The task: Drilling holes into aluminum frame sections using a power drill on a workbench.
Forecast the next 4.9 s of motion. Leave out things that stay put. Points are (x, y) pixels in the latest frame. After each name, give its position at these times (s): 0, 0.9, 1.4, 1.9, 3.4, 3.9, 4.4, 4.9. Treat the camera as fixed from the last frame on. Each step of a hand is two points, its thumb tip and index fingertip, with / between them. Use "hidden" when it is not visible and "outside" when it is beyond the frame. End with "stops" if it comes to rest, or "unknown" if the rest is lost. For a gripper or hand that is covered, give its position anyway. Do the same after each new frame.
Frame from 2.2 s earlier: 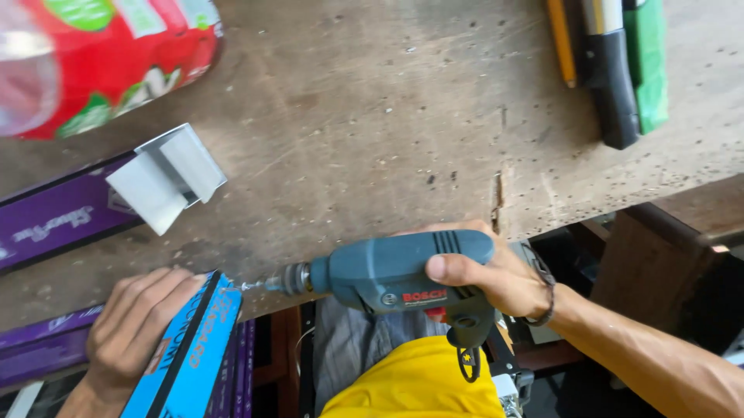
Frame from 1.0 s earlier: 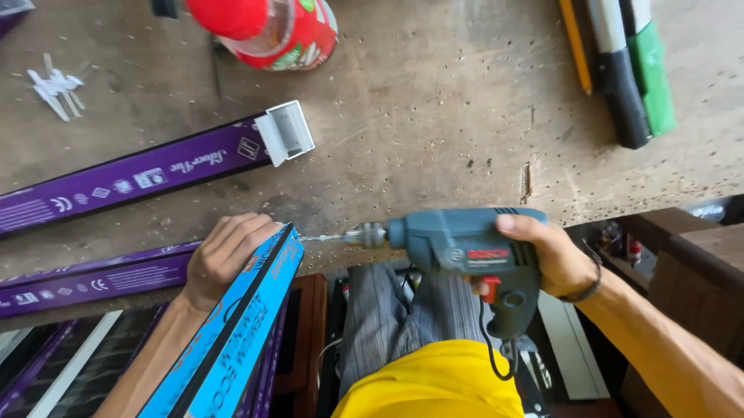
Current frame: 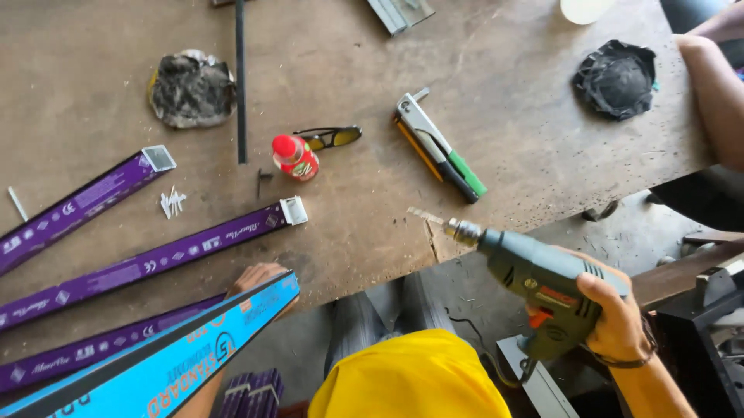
blue Bosch power drill: (544, 282) (397, 267) (395, 271) (391, 261) (398, 274) (403, 278) (391, 261) (395, 266)
left hand: (296, 291)/(293, 276) (282, 275)/(295, 266) (288, 278)/(290, 267) (285, 278)/(292, 271) (280, 279)/(288, 271) stops
right hand: (589, 283)/(549, 254) (399, 254)/(399, 260) (404, 256)/(410, 272) (398, 249)/(386, 258) (403, 259)/(392, 271) (408, 260)/(397, 274) (395, 246)/(384, 262) (400, 250)/(388, 264)

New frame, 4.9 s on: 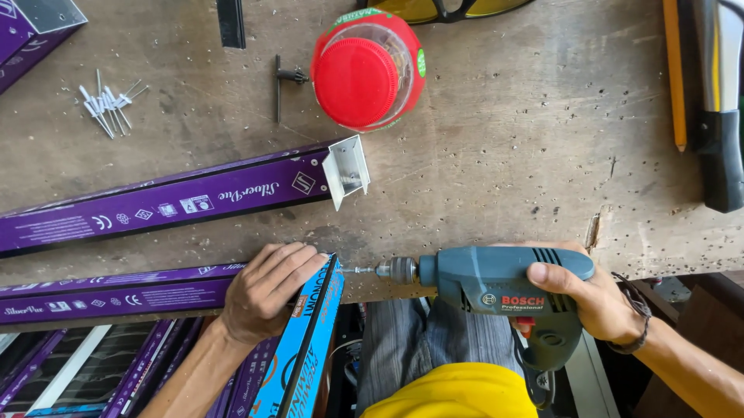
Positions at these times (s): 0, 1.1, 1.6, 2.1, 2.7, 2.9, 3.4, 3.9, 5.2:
blue Bosch power drill: (508, 282) (507, 284) (443, 280) (513, 256) (496, 275) (497, 277) (500, 277) (498, 277) (504, 282)
right hand: (533, 271)/(488, 260) (531, 271)/(482, 256) (487, 275)/(458, 261) (516, 259)/(483, 251) (518, 262)/(504, 274) (518, 260)/(518, 282) (519, 261)/(508, 285) (518, 263)/(510, 281) (516, 271)/(483, 265)

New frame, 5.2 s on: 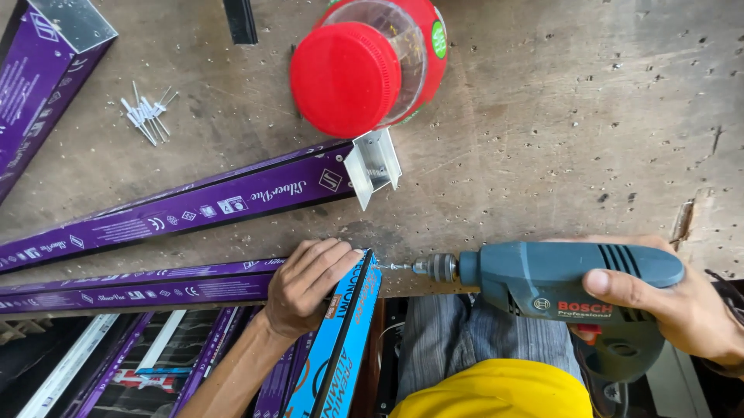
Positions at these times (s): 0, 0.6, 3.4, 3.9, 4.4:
blue Bosch power drill: (566, 284) (573, 287) hidden hidden (560, 309)

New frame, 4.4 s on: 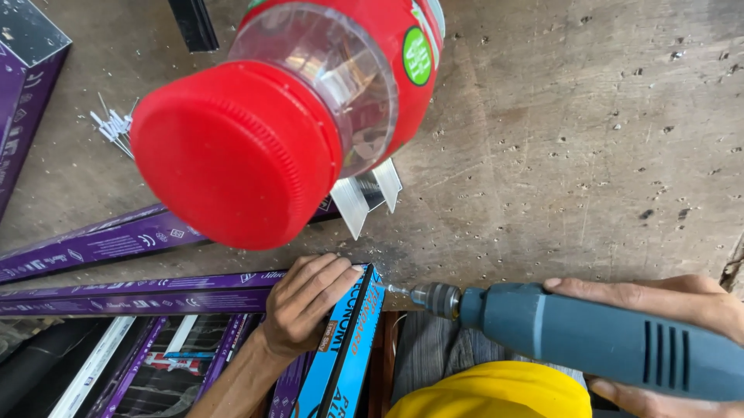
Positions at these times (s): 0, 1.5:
left hand: (341, 299)/(357, 270) (333, 333)/(354, 290)

